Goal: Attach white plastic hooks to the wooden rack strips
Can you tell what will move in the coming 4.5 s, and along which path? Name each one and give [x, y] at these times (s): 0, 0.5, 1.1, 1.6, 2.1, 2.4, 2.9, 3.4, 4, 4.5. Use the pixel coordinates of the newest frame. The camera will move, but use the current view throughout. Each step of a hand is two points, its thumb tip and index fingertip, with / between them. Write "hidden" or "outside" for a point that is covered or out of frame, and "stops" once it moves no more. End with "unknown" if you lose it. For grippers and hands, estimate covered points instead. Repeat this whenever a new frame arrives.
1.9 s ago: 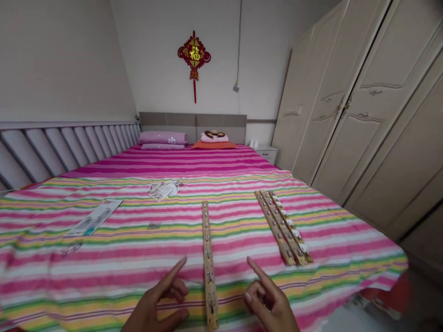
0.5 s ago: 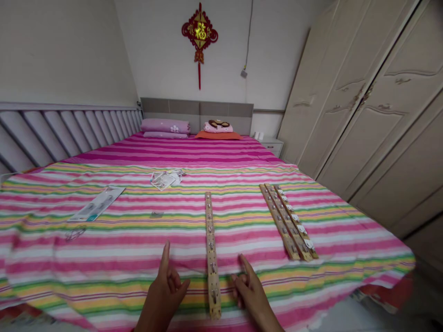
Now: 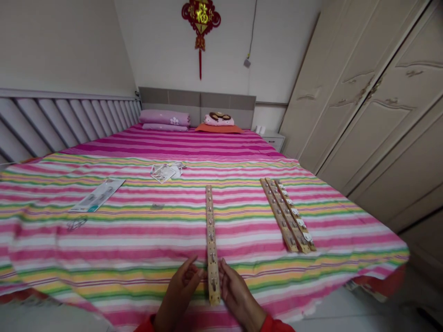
wooden rack strip: [211, 237] [215, 230] [184, 204] [174, 199] [172, 203] [174, 204] [171, 210] [171, 212] [191, 213] [190, 213]
left hand: [201, 269]/[199, 257] [224, 283]/[212, 256] [188, 220]/[191, 220] [166, 202]/[169, 210] [169, 193]/[171, 195] [166, 193]/[172, 200] [159, 181]/[164, 188] [152, 176]/[157, 185] [178, 192]/[175, 189] [193, 211]/[190, 203]
right hand: [220, 257]/[211, 266] [224, 248]/[213, 264] [192, 218]/[187, 218] [180, 209]/[175, 208] [178, 217]/[173, 212] [180, 217]/[174, 213] [182, 228]/[178, 223] [187, 237]/[182, 231] [197, 227]/[191, 234] [224, 234]/[217, 243]

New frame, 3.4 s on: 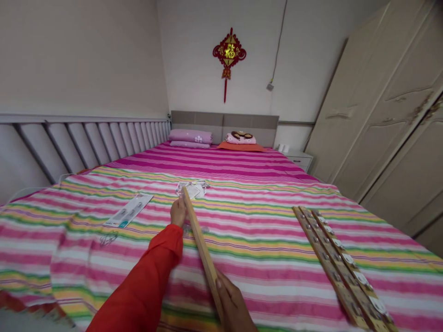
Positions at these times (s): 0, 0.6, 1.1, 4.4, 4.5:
wooden rack strip: [199, 242] [221, 246] [213, 240] [216, 237] [216, 237]
wooden rack strip: [320, 257] [320, 257] [320, 257] [201, 237] [202, 237]
left hand: [180, 196]/[184, 205] [205, 216]/[201, 211] [218, 238]/[215, 227] [189, 195]/[191, 203] [189, 196]/[191, 204]
right hand: [218, 279]/[209, 265] [227, 264]/[219, 271] [260, 280]/[249, 288] [215, 277]/[207, 271] [217, 279]/[208, 272]

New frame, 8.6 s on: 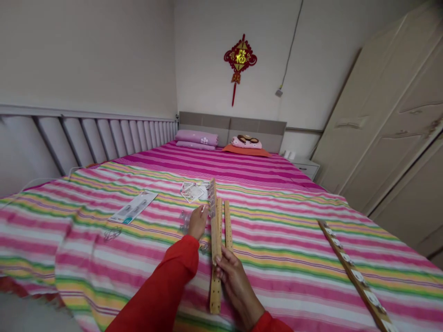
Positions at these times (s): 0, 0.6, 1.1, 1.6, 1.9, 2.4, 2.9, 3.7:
wooden rack strip: [215, 226] [216, 234] [213, 247] [239, 244] stops
wooden rack strip: [348, 265] [348, 265] [348, 265] [348, 265] [348, 265] [348, 265] [349, 269] [234, 224]
right hand: [214, 257]/[215, 244] [222, 283]/[220, 263] [231, 318]/[224, 291] [250, 294]/[244, 278] [252, 291]/[241, 279] outside [389, 328]/outside [244, 262]/[238, 259]

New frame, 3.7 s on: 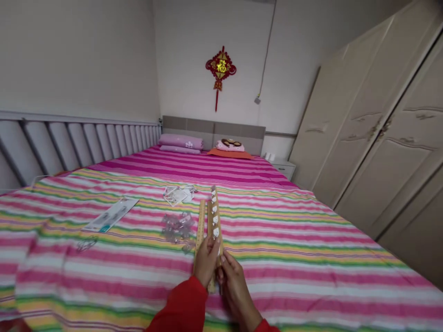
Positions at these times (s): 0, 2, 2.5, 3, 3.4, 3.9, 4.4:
wooden rack strip: [200, 234] [200, 234] [200, 234] [200, 234] [200, 234] [200, 234] [200, 247]
wooden rack strip: [215, 223] [197, 235] [197, 247] [217, 243] [233, 240] stops
right hand: [221, 255]/[217, 254] [205, 278]/[203, 266] unknown

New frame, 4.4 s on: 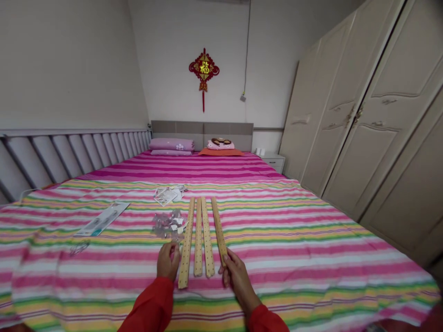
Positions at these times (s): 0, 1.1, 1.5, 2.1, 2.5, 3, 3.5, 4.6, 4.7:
wooden rack strip: [188, 239] [189, 236] [189, 236] [189, 236] [189, 236] [190, 233] stops
left hand: [177, 247]/[178, 247] [210, 258]/[216, 242] [202, 247]/[201, 233] [203, 248]/[203, 236] [187, 263]/[183, 253] [188, 262]/[187, 248] [191, 257]/[189, 246] [178, 272]/[175, 257] [179, 289]/[181, 271]
right hand: [225, 253]/[222, 247] [226, 254]/[221, 247] [225, 254]/[223, 246] [225, 254]/[223, 246] [225, 254]/[223, 246] [225, 254]/[223, 246] [224, 254]/[222, 247] [231, 282]/[224, 280] [236, 296]/[228, 292]

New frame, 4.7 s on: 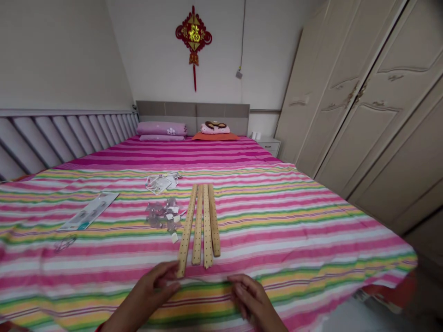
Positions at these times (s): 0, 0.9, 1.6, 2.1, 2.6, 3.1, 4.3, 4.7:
white plastic hook: [174, 237] [174, 237] [174, 237] [170, 237] [193, 248] [217, 268] [218, 244] [216, 243]
left hand: [176, 281]/[179, 261] [159, 236]/[170, 261] [177, 241]/[177, 230] [173, 238]/[170, 231] [193, 249]/[195, 234] [218, 259]/[218, 261] [220, 243]/[218, 246] [214, 243]/[215, 238]
right hand: [236, 283]/[227, 278] [252, 235]/[245, 269] [236, 254]/[234, 291] [232, 258]/[228, 295] [216, 256]/[215, 247] [219, 264]/[214, 259] [217, 245]/[220, 244] [217, 245]/[218, 242]

